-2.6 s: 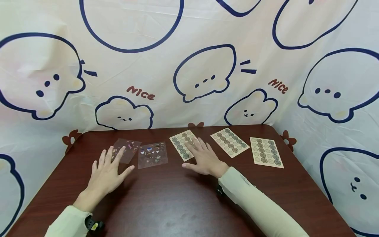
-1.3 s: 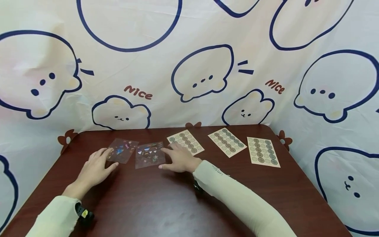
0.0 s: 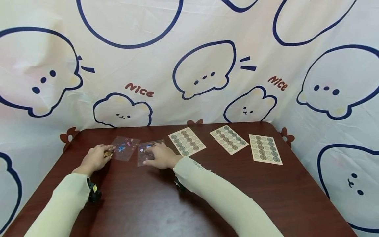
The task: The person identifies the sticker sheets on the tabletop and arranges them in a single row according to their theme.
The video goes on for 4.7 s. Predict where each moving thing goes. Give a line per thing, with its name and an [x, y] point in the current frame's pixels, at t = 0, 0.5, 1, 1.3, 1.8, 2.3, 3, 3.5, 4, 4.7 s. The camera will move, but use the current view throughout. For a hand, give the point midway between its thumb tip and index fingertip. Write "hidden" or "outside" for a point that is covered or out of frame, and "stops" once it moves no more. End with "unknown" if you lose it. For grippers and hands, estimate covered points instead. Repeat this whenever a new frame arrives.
clear sticker sheet with colorful cartoon stickers: [121, 148] [118, 154] [113, 164] [114, 167] [114, 172] [114, 173] [118, 178] [120, 184] [124, 188] [128, 191]
left hand: [108, 152] [104, 158] [100, 165] [100, 168] [102, 169] [101, 171] [105, 177] [107, 182] [111, 188] [113, 191]
right hand: [141, 157] [136, 162] [127, 174] [122, 172] [121, 173] [122, 177] [127, 182] [130, 186] [135, 190] [138, 194]

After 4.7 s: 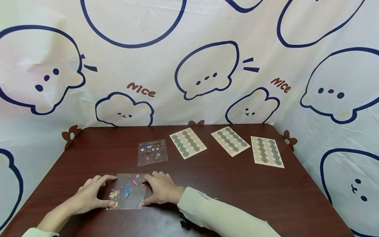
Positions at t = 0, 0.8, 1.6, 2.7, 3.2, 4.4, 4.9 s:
left hand: [113, 190] [113, 190] [113, 189] [113, 190] [113, 189] [108, 178] [115, 171]
right hand: [138, 194] [139, 193] [138, 193] [137, 193] [137, 193] [142, 183] [148, 179]

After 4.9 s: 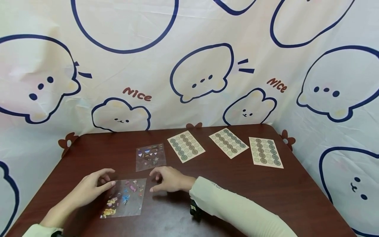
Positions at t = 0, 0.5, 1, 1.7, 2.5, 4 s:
left hand: [112, 178] [124, 169] [127, 162] [130, 158] [137, 157] [140, 158]
right hand: [146, 184] [151, 175] [154, 167] [157, 160] [157, 156] [157, 156]

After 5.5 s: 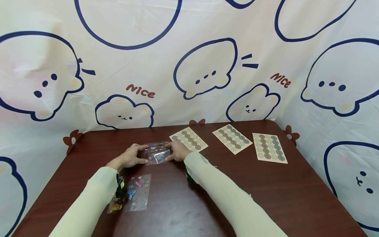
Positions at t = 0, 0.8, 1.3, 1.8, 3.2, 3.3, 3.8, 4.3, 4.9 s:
clear sticker sheet with shiny heart stickers: [156, 153] [155, 153] [154, 154] [155, 156] [161, 164] [161, 166] [163, 172] [164, 176] [166, 178]
left hand: [144, 154] [144, 155] [142, 152] [142, 153] [146, 160] [146, 161] [149, 167] [150, 171] [152, 172]
right hand: [161, 152] [160, 152] [158, 151] [160, 152] [167, 160] [167, 161] [171, 169] [172, 172] [175, 175]

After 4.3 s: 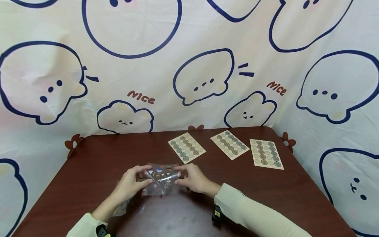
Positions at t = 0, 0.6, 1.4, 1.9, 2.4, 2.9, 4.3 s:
clear sticker sheet with shiny heart stickers: [162, 179] [163, 181] [164, 190] [166, 194] stops
left hand: [148, 174] [150, 175] [151, 184] [153, 190] [154, 193] stops
right hand: [170, 176] [173, 179] [174, 188] [175, 191] stops

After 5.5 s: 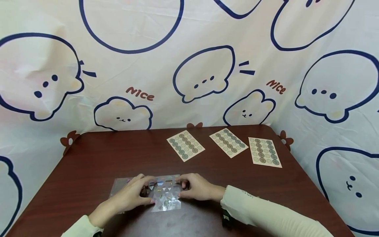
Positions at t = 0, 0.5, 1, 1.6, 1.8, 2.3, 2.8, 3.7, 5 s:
left hand: [153, 191] [153, 184] [154, 174] [157, 165] [158, 162] [160, 157] [164, 155] [169, 153] [172, 147]
right hand: [172, 189] [176, 183] [182, 172] [188, 161] [189, 157] [190, 155] [192, 151] [192, 148] [191, 146]

